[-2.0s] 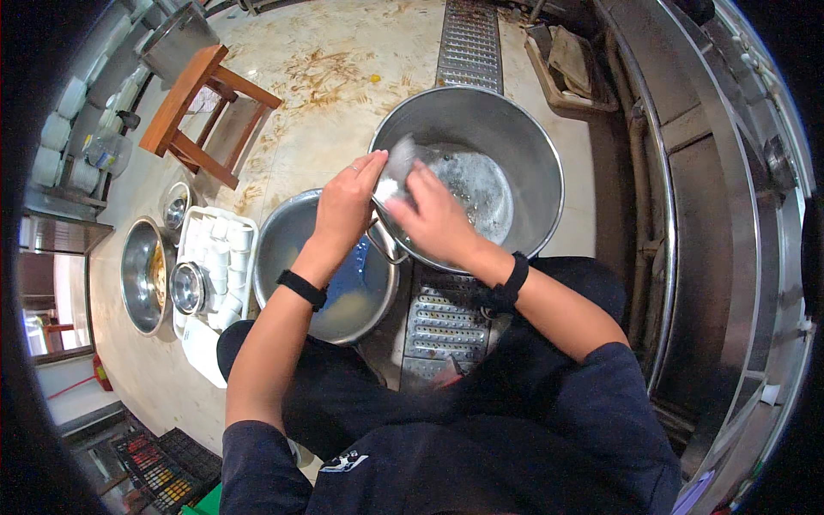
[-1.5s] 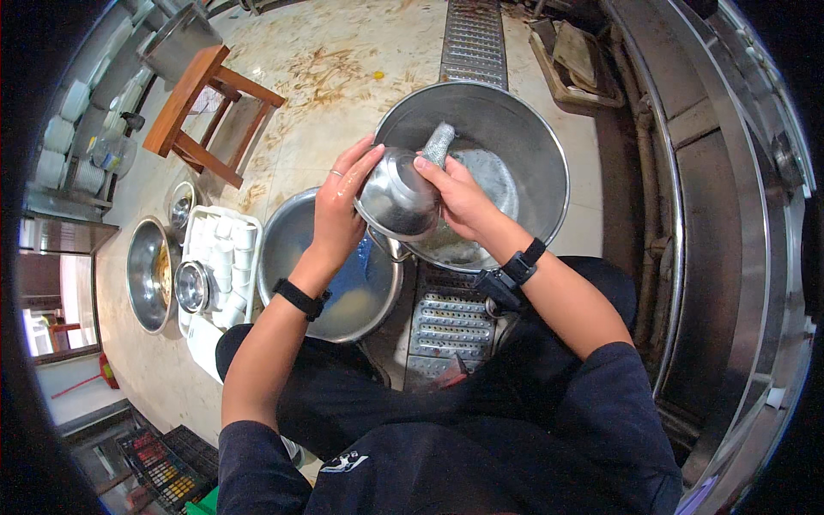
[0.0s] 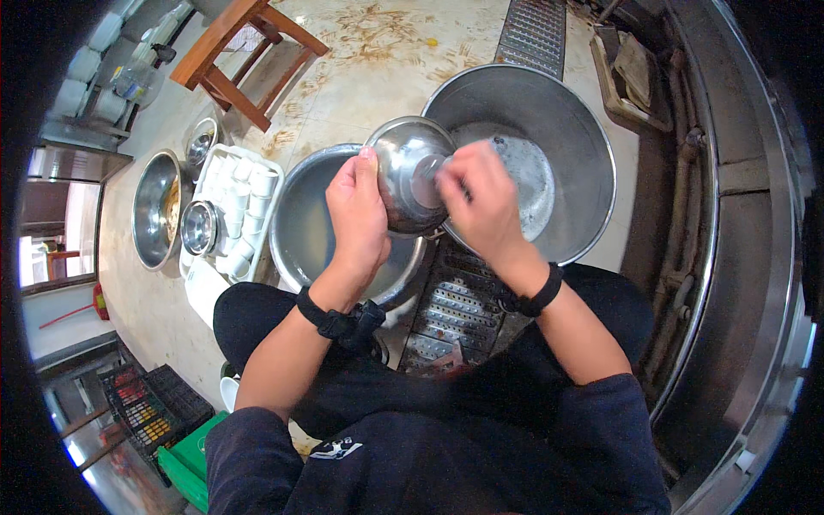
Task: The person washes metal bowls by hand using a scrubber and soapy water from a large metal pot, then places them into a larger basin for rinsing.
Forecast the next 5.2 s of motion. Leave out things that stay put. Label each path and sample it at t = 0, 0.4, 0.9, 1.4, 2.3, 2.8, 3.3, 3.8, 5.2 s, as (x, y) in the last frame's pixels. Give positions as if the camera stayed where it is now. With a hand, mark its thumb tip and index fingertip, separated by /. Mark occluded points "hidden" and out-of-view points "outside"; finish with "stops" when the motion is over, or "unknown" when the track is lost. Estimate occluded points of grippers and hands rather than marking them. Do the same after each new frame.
small stainless steel bowl: (411, 175) (407, 185) (421, 183) (421, 193) (420, 193) (419, 185) (427, 188) (431, 188) (417, 194)
silver mesh scrubber: (445, 174) (439, 178) (461, 150) (449, 184) (450, 176) (466, 161) (475, 154) (478, 157) (430, 173)
left hand: (361, 150)/(383, 162) (363, 155)/(382, 180) (377, 157)/(392, 188) (383, 173)/(400, 205) (387, 167)/(391, 192) (391, 165)/(386, 192) (400, 174)/(393, 202) (418, 199)/(403, 202) (381, 168)/(397, 190)
right hand: (436, 182)/(444, 174) (432, 182)/(439, 180) (451, 161)/(458, 163) (434, 170)/(445, 174) (438, 163)/(446, 167) (464, 151)/(473, 154) (467, 148)/(476, 151) (470, 149)/(477, 152) (424, 211)/(415, 198)

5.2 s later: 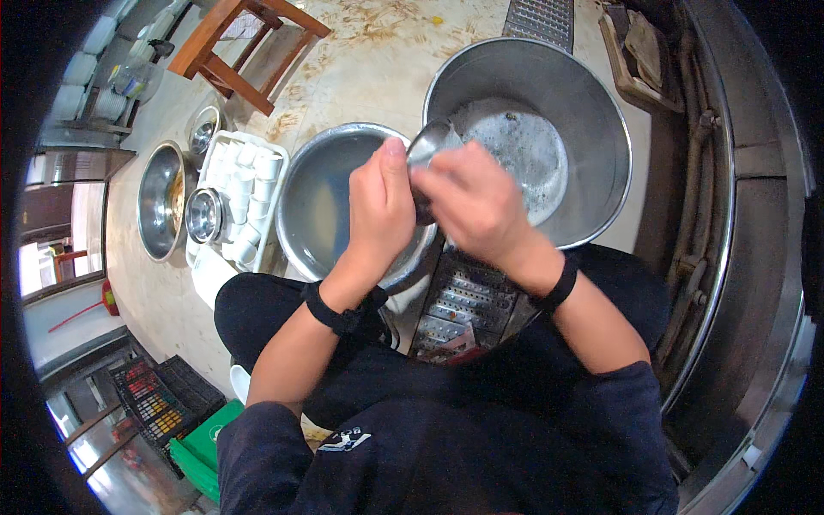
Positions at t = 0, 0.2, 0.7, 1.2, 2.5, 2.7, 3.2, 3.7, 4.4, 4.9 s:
small stainless steel bowl: (430, 167) (429, 169) (435, 172) (434, 163) (449, 168) (438, 164) (431, 142) (435, 141) (432, 134) (443, 144)
silver mesh scrubber: (444, 145) (445, 143) (446, 138) (448, 133) (487, 132) (484, 138) (463, 174) (472, 167) (479, 169) (496, 143)
left hand: (391, 140)/(408, 165) (395, 141)/(405, 172) (401, 139)/(416, 168) (394, 130)/(407, 167) (409, 133)/(432, 126) (401, 131)/(422, 124) (398, 133)/(422, 121) (407, 140)/(423, 125) (395, 134)/(416, 118) (416, 139)/(434, 128)
right hand: (438, 186)/(428, 171) (438, 191)/(426, 172) (454, 167)/(442, 145) (455, 156)/(446, 135) (484, 134)/(493, 120) (477, 142)/(486, 130) (460, 188)/(462, 173) (461, 166)/(465, 151) (462, 167)/(468, 153) (477, 157)/(480, 138)

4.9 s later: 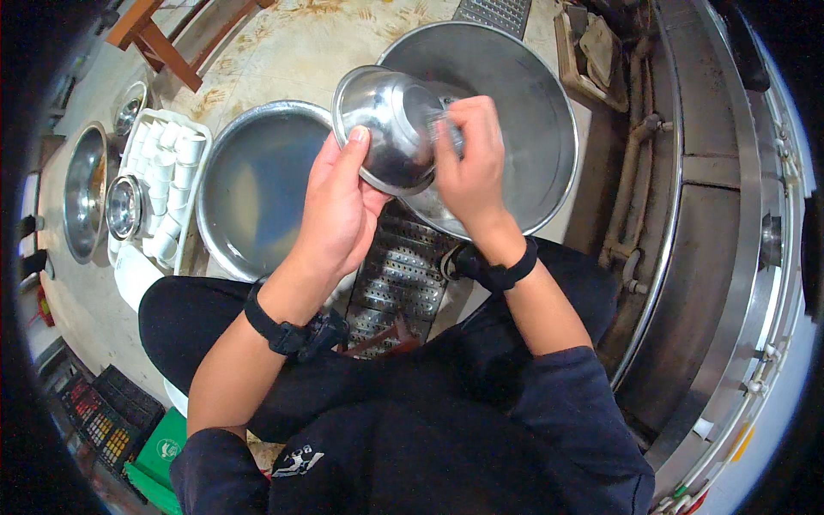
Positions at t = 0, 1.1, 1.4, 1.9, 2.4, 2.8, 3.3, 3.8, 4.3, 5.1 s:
small stainless steel bowl: (389, 130) (381, 148) (392, 136) (387, 169) (380, 171) (385, 164) (382, 170) (378, 172) (385, 151) (374, 165)
silver mesh scrubber: (447, 131) (415, 120) (446, 134) (424, 120) (408, 119) (410, 123) (412, 130) (384, 142) (354, 156) hidden
left hand: (359, 123)/(380, 111) (334, 121)/(352, 166) (332, 121)/(362, 146) (353, 123)/(366, 155) (335, 118)/(347, 165) (349, 122)/(358, 162) (342, 130)/(349, 172) (342, 129)/(357, 170) (316, 123)/(355, 151) (312, 119)/(351, 166)
right hand: (424, 145)/(430, 126) (420, 141)/(414, 102) (446, 118)/(428, 108) (421, 126)/(427, 122) (403, 153)/(389, 128) (415, 140)/(406, 125) (411, 147)/(409, 133) (399, 158)/(388, 139) (364, 204)/(343, 181) (405, 167)/(393, 138)

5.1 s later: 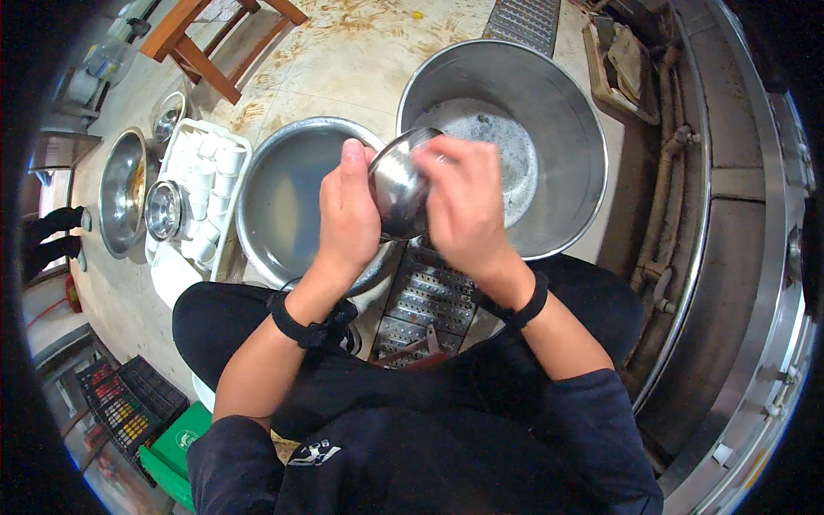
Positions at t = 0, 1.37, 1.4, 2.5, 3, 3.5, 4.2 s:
silver mesh scrubber: hidden hidden hidden hidden (450, 135) (424, 138) (436, 141)
left hand: (345, 139)/(383, 183) (351, 137)/(381, 174) (351, 135)/(382, 173) (344, 154)/(387, 186) (337, 140)/(377, 170) (349, 140)/(374, 165) (375, 148)/(379, 171)
right hand: (434, 185)/(421, 158) (434, 181)/(417, 153) (443, 169)/(431, 141) (431, 178)/(418, 147) (467, 137)/(459, 110) (436, 163)/(434, 148) (442, 164)/(431, 143)

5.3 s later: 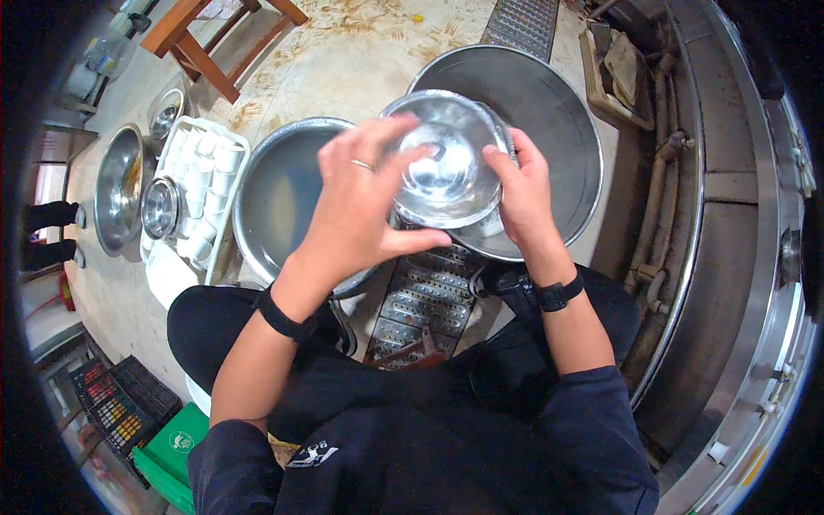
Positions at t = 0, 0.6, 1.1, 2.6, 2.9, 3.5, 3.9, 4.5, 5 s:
small stainless steel bowl: (440, 158) (416, 152) (417, 154) (413, 152) (413, 153) (414, 156) (403, 158) (403, 159) (395, 150)
silver mesh scrubber: (505, 144) (507, 120) (410, 164) (391, 161) (409, 145) (389, 139) (399, 139) (382, 163) (368, 190)
left hand: (429, 219)/(423, 155) (382, 153)/(381, 125) (376, 145)/(392, 122) (368, 139)/(387, 132) (372, 137)/(390, 120) (370, 141)/(384, 126) (362, 139)/(377, 125) (349, 140)/(371, 132) (350, 141)/(365, 128)
right hand: (479, 152)/(476, 136) (522, 139)/(517, 125) (398, 211)/(417, 157) (374, 256)/(394, 173) (393, 233)/(412, 158) (375, 225)/(398, 149) (393, 209)/(411, 149) (370, 240)/(378, 176) (374, 265)/(370, 202)

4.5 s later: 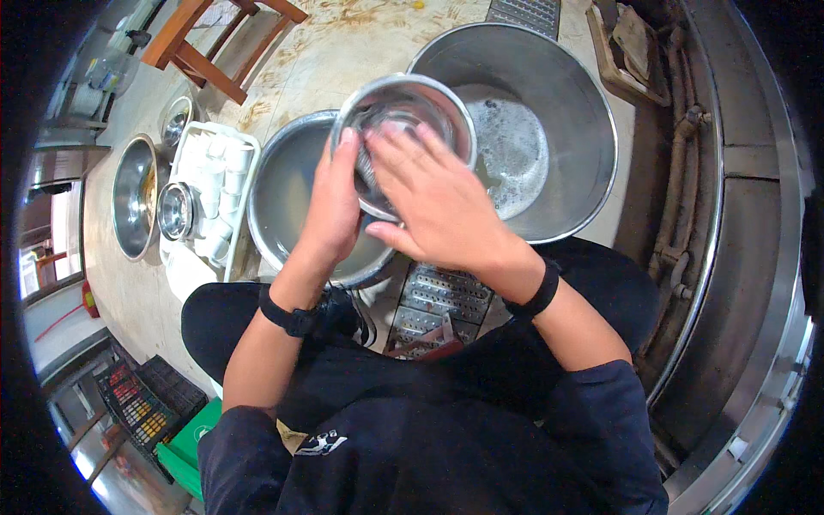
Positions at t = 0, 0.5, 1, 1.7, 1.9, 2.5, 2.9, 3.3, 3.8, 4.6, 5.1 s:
small stainless steel bowl: (404, 143) (396, 135) (356, 130) (357, 195) (337, 200) (280, 120) (166, 164) (186, 198) (191, 193) (204, 200) hidden
silver mesh scrubber: (381, 148) (368, 176) (419, 184) (436, 208) (425, 208) (425, 203) (442, 209) (446, 209) (452, 205) stops
left hand: (346, 128)/(371, 119) (347, 129)/(364, 115) (322, 137)/(319, 115) (349, 210)/(343, 208) (344, 210)/(347, 212) (255, 137)/(255, 122) (160, 188)/(152, 197) (172, 223)/(183, 226) (188, 213)/(177, 219) (265, 312)/(255, 312) (249, 301)/(234, 308)
right hand: (373, 227)/(378, 161) (377, 251)/(373, 189) (442, 190)/(442, 188) (457, 224)/(446, 210) (448, 223)/(436, 209) (441, 216)/(432, 204) (459, 220)/(447, 206) (456, 218)/(448, 208) (463, 217)/(453, 204) (462, 209)/(451, 199) (462, 208)/(452, 198)

